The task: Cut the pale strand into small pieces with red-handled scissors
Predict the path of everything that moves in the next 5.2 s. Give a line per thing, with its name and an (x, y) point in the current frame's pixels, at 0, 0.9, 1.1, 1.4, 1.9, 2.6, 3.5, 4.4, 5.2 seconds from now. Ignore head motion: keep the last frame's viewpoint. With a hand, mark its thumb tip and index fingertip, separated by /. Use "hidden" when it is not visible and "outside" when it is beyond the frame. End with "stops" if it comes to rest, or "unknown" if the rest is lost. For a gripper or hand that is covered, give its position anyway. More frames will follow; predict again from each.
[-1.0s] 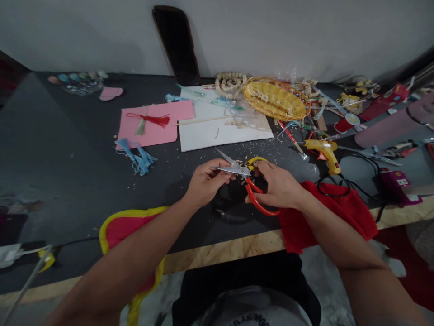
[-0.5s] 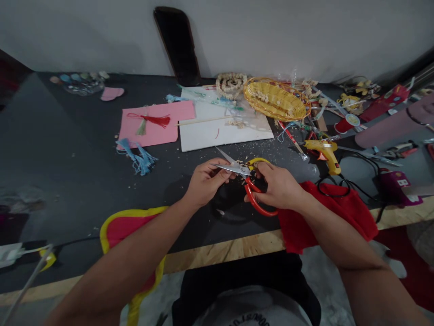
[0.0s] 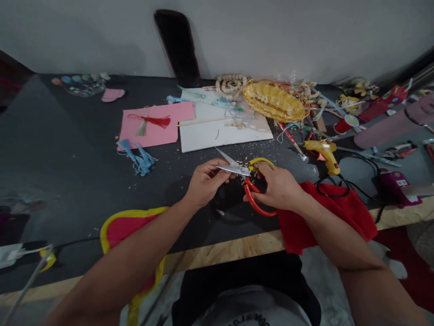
red and yellow handled scissors: (248, 173) (251, 167) (255, 165) (249, 172) (247, 173) stops
short pale strand: (231, 168) (226, 161) (224, 160) (226, 163) (227, 162) (225, 163) (223, 163) (223, 167) (224, 162)
left hand: (235, 170)/(232, 172) (228, 164)/(226, 166) (228, 164)/(224, 166) (231, 165)/(226, 166) (232, 165)/(227, 167) (231, 165)/(227, 166) (230, 165)/(227, 167) stops
right hand: (245, 193)/(253, 170) (250, 188)/(258, 172) (252, 187)/(259, 173) (248, 194)/(253, 167) (246, 191)/(252, 171) (244, 191)/(250, 167) stops

